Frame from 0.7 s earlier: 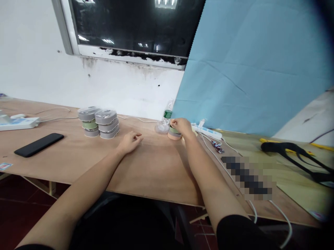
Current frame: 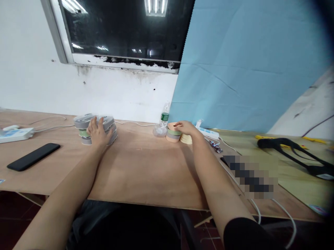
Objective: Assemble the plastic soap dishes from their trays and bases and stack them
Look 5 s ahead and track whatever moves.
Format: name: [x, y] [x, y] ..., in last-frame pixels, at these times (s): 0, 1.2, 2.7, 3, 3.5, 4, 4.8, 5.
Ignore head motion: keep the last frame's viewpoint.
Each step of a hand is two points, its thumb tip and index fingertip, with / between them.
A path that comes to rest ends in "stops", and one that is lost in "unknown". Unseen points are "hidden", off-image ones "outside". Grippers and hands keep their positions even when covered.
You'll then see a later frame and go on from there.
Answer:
grey soap dish tray: [108, 124] [107, 122] [134, 140] [134, 140] [136, 137] [136, 138] [161, 108] [176, 113]
cream soap dish base: hidden hidden [136, 146] [136, 146] [135, 144] [138, 144] [138, 161] [139, 161]
clear plastic lid: [108, 120] [107, 118] [159, 129] stops
left hand: [113, 128]/[104, 118] [111, 127]/[99, 118] [132, 140]/[128, 129] [132, 140]/[130, 130] [134, 140]/[127, 128] [132, 140]/[127, 130] [137, 151]/[136, 143] [137, 153]/[136, 144]
right hand: [176, 128]/[175, 126] [174, 128]/[178, 127] [162, 127]/[157, 132] [148, 133]/[147, 136] [144, 137]/[144, 143] [144, 137]/[144, 141] [174, 112]/[171, 118] [186, 118]/[185, 124]

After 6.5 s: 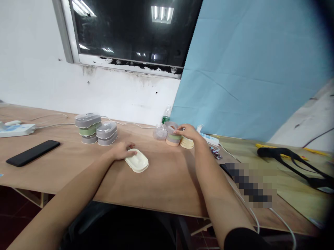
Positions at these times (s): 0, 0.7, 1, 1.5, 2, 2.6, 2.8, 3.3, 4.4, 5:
cream soap dish base: [137, 161] [138, 161] [137, 160] [140, 151] [138, 141] [193, 132] [190, 133] [192, 129] [188, 134] [189, 134]
grey soap dish tray: [106, 131] [106, 131] [106, 131] [106, 131] [106, 131] [106, 131] [106, 131] [106, 131] [113, 130] [115, 129]
clear plastic lid: [106, 127] [106, 127] [106, 127] [106, 127] [106, 127] [106, 127] [106, 127] [106, 127] [112, 126] [114, 125]
left hand: [137, 152]/[136, 146] [137, 153]/[135, 151] [133, 150]/[133, 150] [133, 143]/[135, 141] [129, 137]/[129, 132] [113, 132]/[106, 125] [113, 132]/[106, 126] [113, 133]/[105, 126] [113, 132]/[101, 125] [115, 131]/[106, 123]
right hand: [174, 131]/[177, 132] [179, 130]/[175, 128] [179, 129]/[176, 128] [174, 124]/[173, 122] [144, 140]/[142, 133] [198, 131]/[201, 130] [195, 133]/[197, 133] [198, 130]/[200, 127] [189, 136]/[187, 137] [198, 129]/[197, 130]

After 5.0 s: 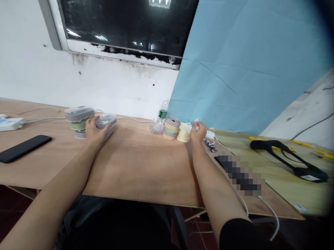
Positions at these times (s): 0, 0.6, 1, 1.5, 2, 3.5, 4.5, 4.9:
grey soap dish tray: [106, 122] [129, 138] [130, 139] [131, 139] [130, 138] [140, 120] [167, 119] [177, 119]
cream soap dish base: hidden hidden [131, 146] [132, 145] [132, 144] [131, 140] stops
clear plastic lid: [106, 119] [129, 135] [130, 134] [149, 120] [156, 124] stops
left hand: [109, 125]/[99, 116] [130, 143]/[129, 131] [128, 143]/[127, 126] [129, 144]/[128, 129] [130, 144]/[128, 132] [128, 138]/[122, 123] [128, 139]/[123, 125] [129, 139]/[124, 125]
right hand: [195, 123]/[193, 124] [133, 141]/[133, 129] [137, 139]/[137, 131] [151, 127]/[152, 125] [162, 123]/[158, 127] [148, 122]/[148, 126] unknown

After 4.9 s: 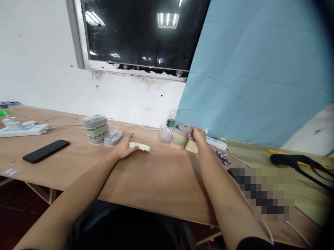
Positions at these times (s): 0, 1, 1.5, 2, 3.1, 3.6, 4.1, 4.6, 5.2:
cream soap dish base: [140, 147] [140, 147] [140, 143] [219, 114] [196, 135] stops
grey soap dish tray: [113, 138] [113, 138] [113, 138] [117, 135] [126, 138] [139, 146] stops
clear plastic lid: [113, 134] [113, 134] [113, 134] [117, 132] [126, 135] [140, 143] [142, 139] [165, 133] [166, 132]
left hand: [137, 147]/[133, 133] [137, 145]/[136, 136] [135, 142]/[135, 136] [122, 136]/[117, 132] [129, 144]/[120, 134] [138, 153]/[136, 137] [138, 148]/[134, 131] stops
right hand: [192, 127]/[191, 131] [188, 120]/[188, 121] [146, 149]/[146, 149] [215, 124]/[216, 126] [211, 131]/[208, 138] [152, 145]/[153, 136] [150, 144]/[148, 141] [171, 131]/[167, 134] [146, 151]/[146, 146]

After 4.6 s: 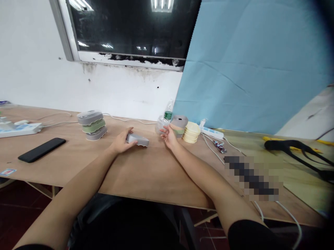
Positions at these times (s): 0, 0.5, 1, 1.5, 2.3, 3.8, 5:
grey soap dish tray: [138, 140] [136, 139] [139, 138] [135, 131] [181, 111] hidden [180, 118]
cream soap dish base: [139, 146] [138, 144] [140, 145] [137, 147] [138, 148] [162, 127] [193, 123]
left hand: [136, 142]/[133, 128] [136, 141]/[132, 128] [139, 149]/[135, 129] [128, 130]/[129, 129] [137, 142]/[136, 135] [129, 133]/[128, 124] [98, 122]/[79, 116]
right hand: [169, 124]/[164, 127] [144, 144]/[144, 140] [149, 137]/[148, 137] [147, 142]/[141, 137] [184, 116]/[179, 113] [175, 116]/[173, 117] [193, 126]/[193, 128]

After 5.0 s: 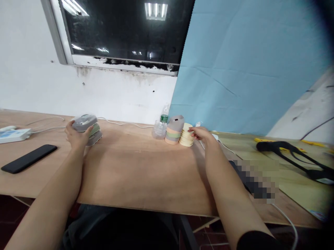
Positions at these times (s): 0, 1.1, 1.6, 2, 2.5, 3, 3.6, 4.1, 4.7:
grey soap dish tray: [85, 123] [132, 143] [132, 145] [133, 144] [132, 144] [135, 141] [143, 136] [134, 139] [150, 122]
cream soap dish base: hidden [132, 150] [133, 152] [134, 151] [133, 151] [134, 149] [141, 156] [139, 157] [139, 157]
clear plastic lid: [85, 119] [132, 140] [137, 135] [159, 127] [160, 127] [160, 127] [160, 127] [160, 127] hidden
left hand: [92, 128]/[72, 122] [130, 150]/[129, 135] [130, 149]/[126, 130] [131, 149]/[127, 133] [130, 147]/[129, 136] [132, 151]/[129, 133] [132, 151]/[129, 134] [127, 139]/[125, 138] [126, 140]/[126, 137]
right hand: [189, 131]/[189, 132] [143, 148]/[142, 139] [144, 140]/[143, 138] [166, 125]/[156, 128] [140, 145]/[140, 143] [143, 140]/[141, 144] [154, 133]/[148, 143] [144, 141]/[144, 132] [152, 129]/[155, 130]

